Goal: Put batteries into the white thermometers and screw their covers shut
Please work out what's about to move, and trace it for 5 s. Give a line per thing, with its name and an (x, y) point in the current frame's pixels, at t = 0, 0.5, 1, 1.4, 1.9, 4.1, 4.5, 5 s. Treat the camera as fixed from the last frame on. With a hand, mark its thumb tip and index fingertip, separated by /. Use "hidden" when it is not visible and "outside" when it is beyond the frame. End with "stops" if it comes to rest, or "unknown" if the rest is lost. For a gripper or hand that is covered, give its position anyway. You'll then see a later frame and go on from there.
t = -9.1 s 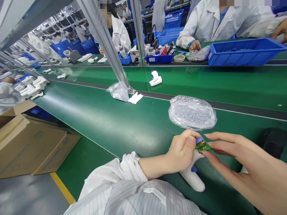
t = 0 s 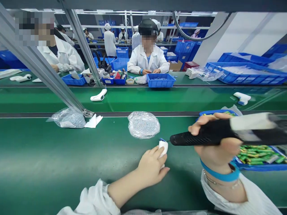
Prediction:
white thermometer with blue trigger: (161, 154) (170, 157) (171, 158) (171, 163) (166, 157) (152, 153) (157, 162) (160, 164)
black electric screwdriver: (222, 131) (186, 121) (179, 119) (176, 115) (198, 119) (196, 125) stops
pair of green batteries: hidden hidden hidden hidden hidden (216, 123) (178, 143) (166, 145)
left hand: (167, 165)/(167, 156) (169, 169)/(168, 158) (170, 169)/(168, 157) (170, 170)/(168, 158) (167, 170)/(168, 157) (160, 139)/(162, 141) (157, 140)/(163, 142) (160, 141)/(164, 141)
right hand: (237, 143)/(222, 119) (177, 127)/(173, 112) (168, 125)/(165, 113) (162, 123)/(161, 114) (181, 124)/(177, 110) (213, 122)/(212, 124) (189, 142)/(185, 140) (171, 146)/(166, 147)

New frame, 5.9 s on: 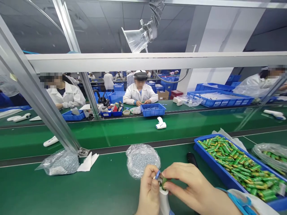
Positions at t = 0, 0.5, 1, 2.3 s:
white thermometer with blue trigger: (164, 201) (162, 202) (168, 197) (167, 181)
left hand: (154, 179)/(160, 179) (151, 187)/(165, 177) (168, 192)/(170, 180) (163, 196)/(133, 152)
right hand: (166, 185)/(162, 182) (165, 182)/(154, 167) (172, 188)/(159, 172) unknown

